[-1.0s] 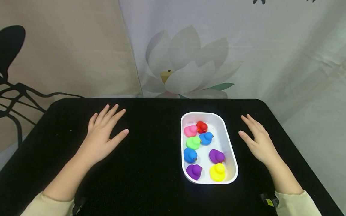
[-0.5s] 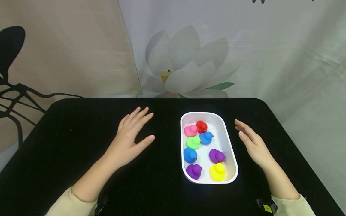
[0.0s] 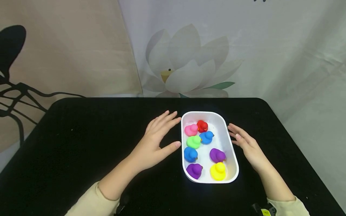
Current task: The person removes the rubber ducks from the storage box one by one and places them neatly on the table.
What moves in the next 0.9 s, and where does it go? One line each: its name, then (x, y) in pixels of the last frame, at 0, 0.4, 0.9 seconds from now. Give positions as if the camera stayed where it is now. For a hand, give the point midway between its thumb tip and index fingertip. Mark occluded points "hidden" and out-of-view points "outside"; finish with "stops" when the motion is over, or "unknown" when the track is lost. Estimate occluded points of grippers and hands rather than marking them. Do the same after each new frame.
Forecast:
left hand: (177, 131) (198, 140) (214, 143)

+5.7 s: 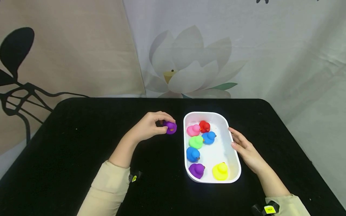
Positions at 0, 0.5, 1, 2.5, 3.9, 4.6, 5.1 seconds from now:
purple rubber duck: (170, 127) (165, 128) (163, 131) stops
left hand: (169, 126) (163, 126) (161, 129) (162, 127) (202, 147) (225, 163) (225, 168)

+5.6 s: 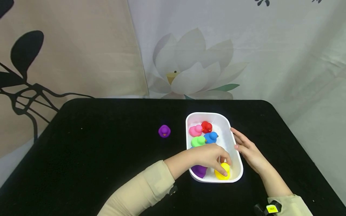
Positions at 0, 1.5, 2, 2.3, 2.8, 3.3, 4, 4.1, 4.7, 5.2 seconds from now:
yellow rubber duck: (223, 171) (218, 159) (205, 150) (200, 145) (190, 144) (177, 138) (160, 133) (158, 131) (152, 127) (151, 127)
left hand: (225, 170) (218, 158) (204, 148) (199, 145) (190, 141) (176, 138) (159, 134) (158, 133) (149, 126) (147, 124)

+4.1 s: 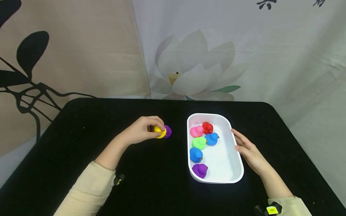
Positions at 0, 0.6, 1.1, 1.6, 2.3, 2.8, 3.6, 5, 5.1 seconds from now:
yellow rubber duck: (159, 131) (154, 127) (153, 127) (154, 128) (153, 130) stops
left hand: (160, 133) (150, 126) (149, 124) (151, 127) (151, 130) (151, 132) (154, 125) (202, 158) (204, 161)

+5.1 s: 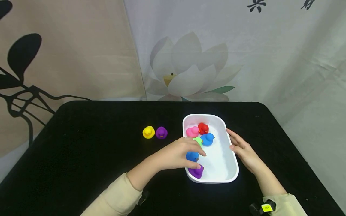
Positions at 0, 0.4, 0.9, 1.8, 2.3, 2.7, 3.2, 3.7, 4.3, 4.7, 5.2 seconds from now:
purple rubber duck: (196, 172) (196, 172) (197, 171) (198, 166) (193, 153) (184, 144) (164, 134) (147, 128) (137, 128) (136, 129) (136, 131)
left hand: (200, 161) (200, 168) (201, 171) (200, 166) (194, 153) (184, 143) (162, 133) (145, 128) (134, 127) (133, 129) (134, 132)

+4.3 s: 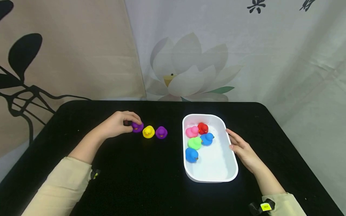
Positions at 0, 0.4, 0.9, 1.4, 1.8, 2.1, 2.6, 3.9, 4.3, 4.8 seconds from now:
left hand: (135, 127) (133, 129) (134, 132) (133, 132) (133, 132) (133, 131) (140, 122) (190, 147) (194, 153) (194, 155)

